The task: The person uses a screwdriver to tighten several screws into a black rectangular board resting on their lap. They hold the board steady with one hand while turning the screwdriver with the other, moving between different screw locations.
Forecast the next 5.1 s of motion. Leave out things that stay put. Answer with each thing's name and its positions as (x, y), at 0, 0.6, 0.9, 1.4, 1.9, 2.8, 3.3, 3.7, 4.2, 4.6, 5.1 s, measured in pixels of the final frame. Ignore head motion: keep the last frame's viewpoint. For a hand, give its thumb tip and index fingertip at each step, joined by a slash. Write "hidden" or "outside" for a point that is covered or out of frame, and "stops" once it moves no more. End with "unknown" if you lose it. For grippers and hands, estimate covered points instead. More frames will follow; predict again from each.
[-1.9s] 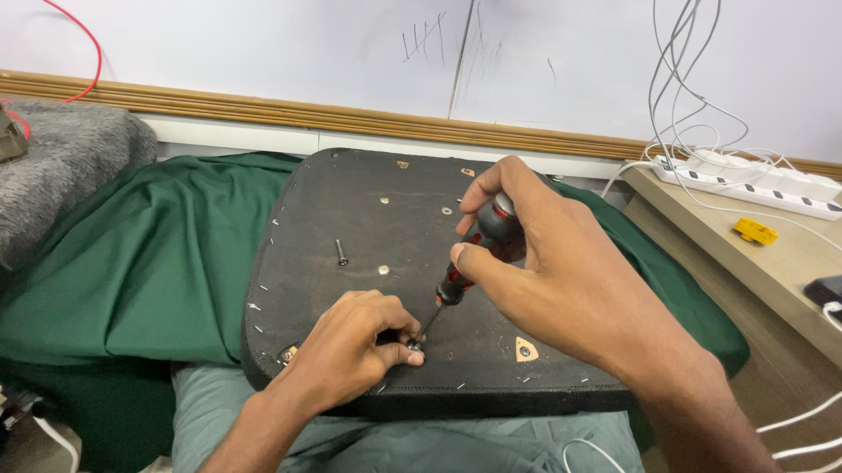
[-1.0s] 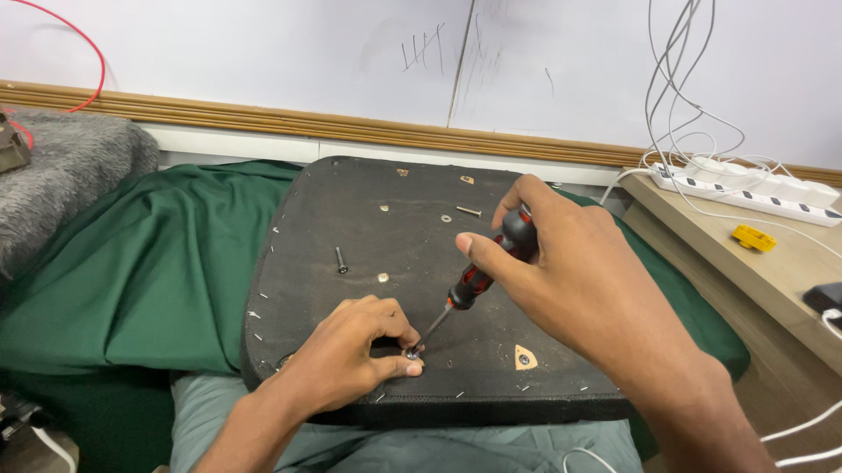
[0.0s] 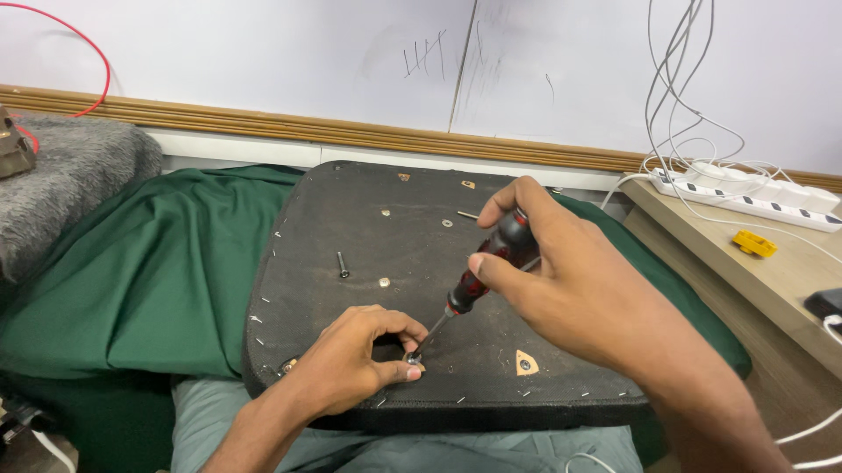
right hand: (475, 258)/(489, 228) (459, 261)/(470, 233) (491, 259)/(506, 249) (456, 267)/(463, 233) (496, 278)/(485, 232) (468, 282)/(462, 231) (482, 279)/(481, 236) (446, 272)/(446, 231) (458, 264)/(458, 219) (455, 264)/(462, 226) (484, 256)/(505, 248)

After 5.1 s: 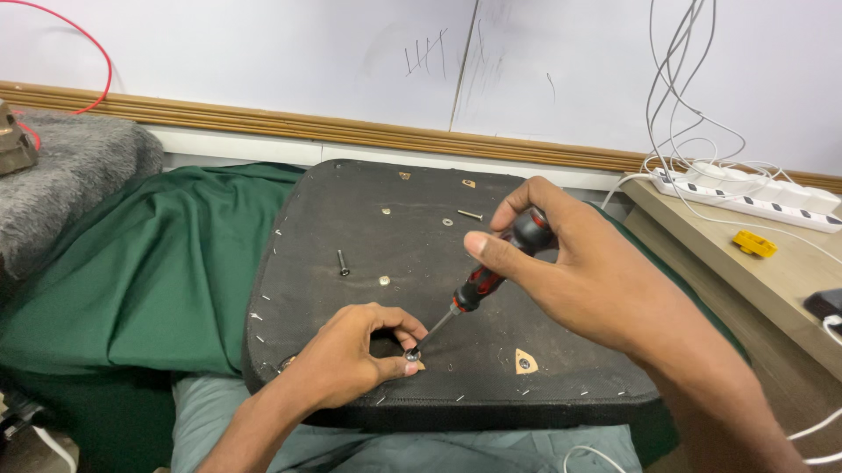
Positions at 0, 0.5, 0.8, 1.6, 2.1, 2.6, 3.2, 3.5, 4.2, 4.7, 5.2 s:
red and black screwdriver: (485, 279) (481, 279) (475, 280) (490, 280) (500, 281) (493, 281) (482, 280) (484, 278) (478, 280) (478, 280) (467, 288)
right hand: (485, 253)/(507, 245) (481, 250)/(503, 249) (477, 272)/(460, 237) (486, 247)/(495, 239) (505, 247)/(527, 244) (503, 256)/(533, 255) (469, 263)/(464, 233) (489, 246)/(514, 239) (461, 256)/(458, 222) (463, 257)/(469, 234) (455, 252)/(471, 245)

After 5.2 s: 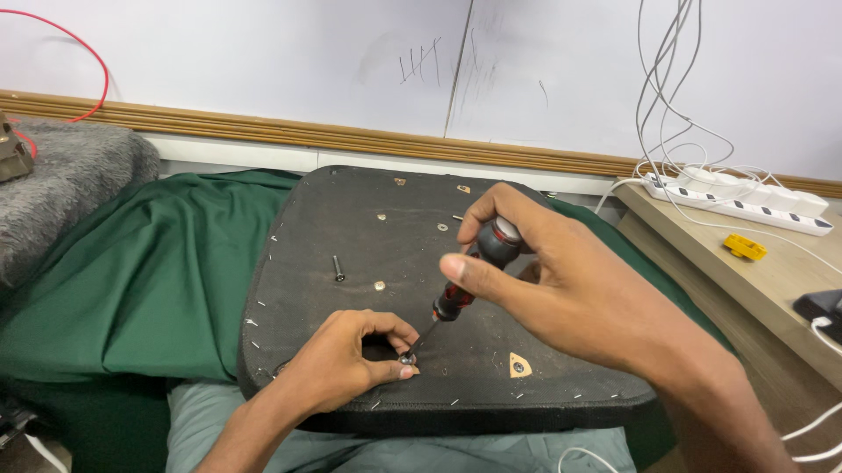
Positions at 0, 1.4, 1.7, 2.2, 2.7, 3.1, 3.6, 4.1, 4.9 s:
red and black screwdriver: (458, 292) (469, 282) (458, 279) (454, 281) (435, 277) (444, 268) (459, 270) (455, 280) (466, 284)
right hand: (445, 256)/(462, 249) (461, 246)/(492, 244) (446, 259)/(454, 220) (440, 244)/(470, 206) (430, 247)/(444, 200) (462, 212)/(455, 184) (457, 212)/(458, 183) (430, 243)/(448, 202) (455, 250)/(471, 201)

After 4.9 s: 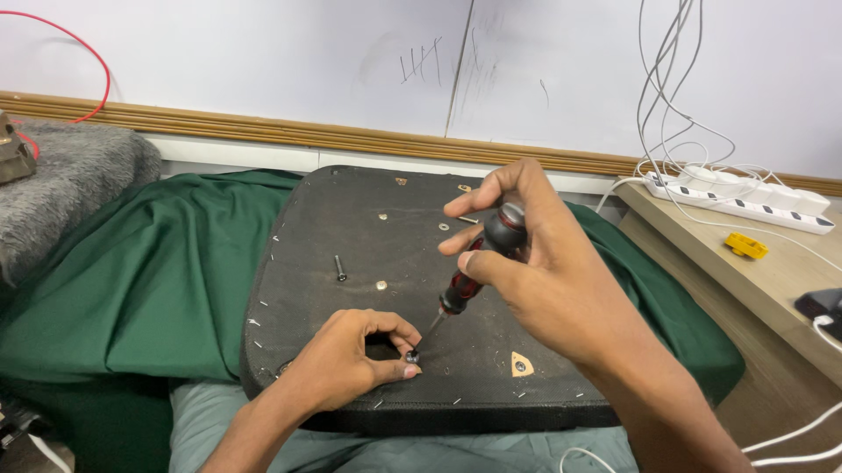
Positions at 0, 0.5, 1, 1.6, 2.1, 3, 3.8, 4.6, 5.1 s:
right hand: (454, 249)/(470, 201) (462, 248)/(477, 241) (451, 255)/(463, 224) (490, 255)/(514, 250) (475, 243)/(514, 251) (463, 267)/(464, 236) (486, 252)/(504, 247) (469, 270)/(469, 237) (482, 256)/(509, 239)

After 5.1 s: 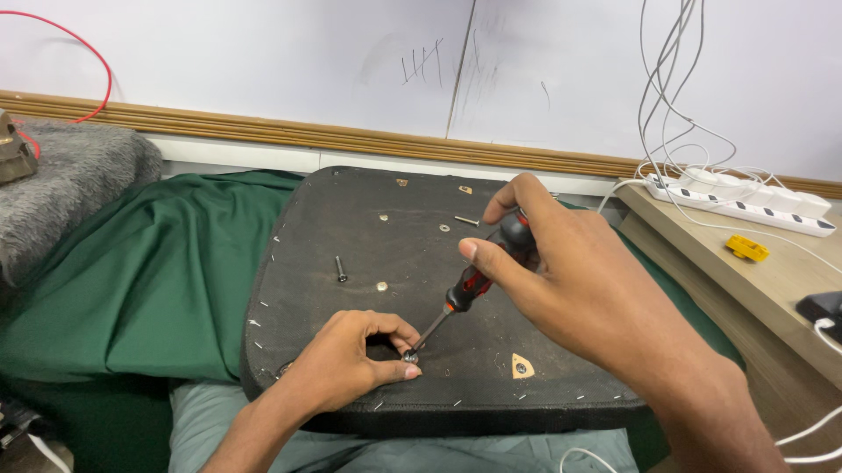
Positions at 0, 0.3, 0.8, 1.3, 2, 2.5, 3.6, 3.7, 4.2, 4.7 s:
left hand: (418, 375)/(418, 346) (419, 376)/(417, 349) (418, 376)/(416, 350) (418, 372)/(414, 351) (416, 376)/(405, 358) (417, 377)/(408, 360) (418, 375)/(412, 353) (420, 373)/(410, 352) (415, 375)/(410, 354) (419, 375)/(409, 360)
right hand: (484, 256)/(511, 240) (447, 260)/(468, 240) (464, 241)/(474, 240) (462, 244)/(474, 220) (473, 246)/(493, 241) (460, 264)/(475, 225) (475, 259)/(488, 245) (445, 262)/(447, 231) (459, 286)/(448, 252) (477, 236)/(518, 246)

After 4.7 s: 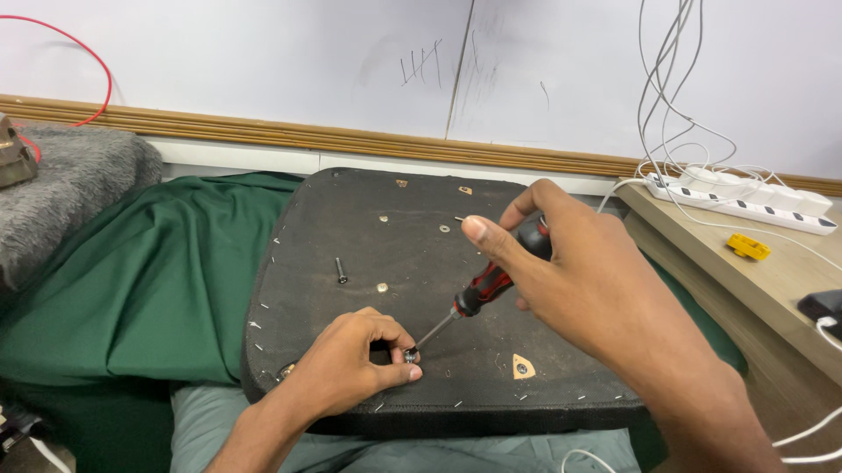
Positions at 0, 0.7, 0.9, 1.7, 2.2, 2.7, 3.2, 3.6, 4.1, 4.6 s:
red and black screwdriver: (489, 282) (475, 280) (467, 283) (467, 279) (448, 277) (435, 281) (514, 238) (501, 258) (466, 303) (465, 301)
dark metal screw with washer: (412, 356) (409, 356) (408, 355) (408, 356) (408, 357) (396, 355) (393, 350) (382, 321) (373, 280) (339, 270)
left hand: (418, 376)/(409, 361) (417, 375)/(408, 363) (417, 374)/(407, 359) (416, 373)/(408, 355) (422, 375)/(400, 360) (420, 373)/(404, 365) (417, 367)/(403, 364) (398, 334)/(394, 319) (375, 283)/(374, 272) (344, 276)/(337, 249)
right hand: (475, 236)/(516, 246) (487, 264)/(502, 246) (446, 267)/(456, 238) (465, 254)/(480, 227) (450, 255)/(459, 226) (455, 259)/(438, 202) (556, 198)/(549, 155) (524, 242)/(541, 223) (477, 324)/(490, 303) (472, 321)/(484, 307)

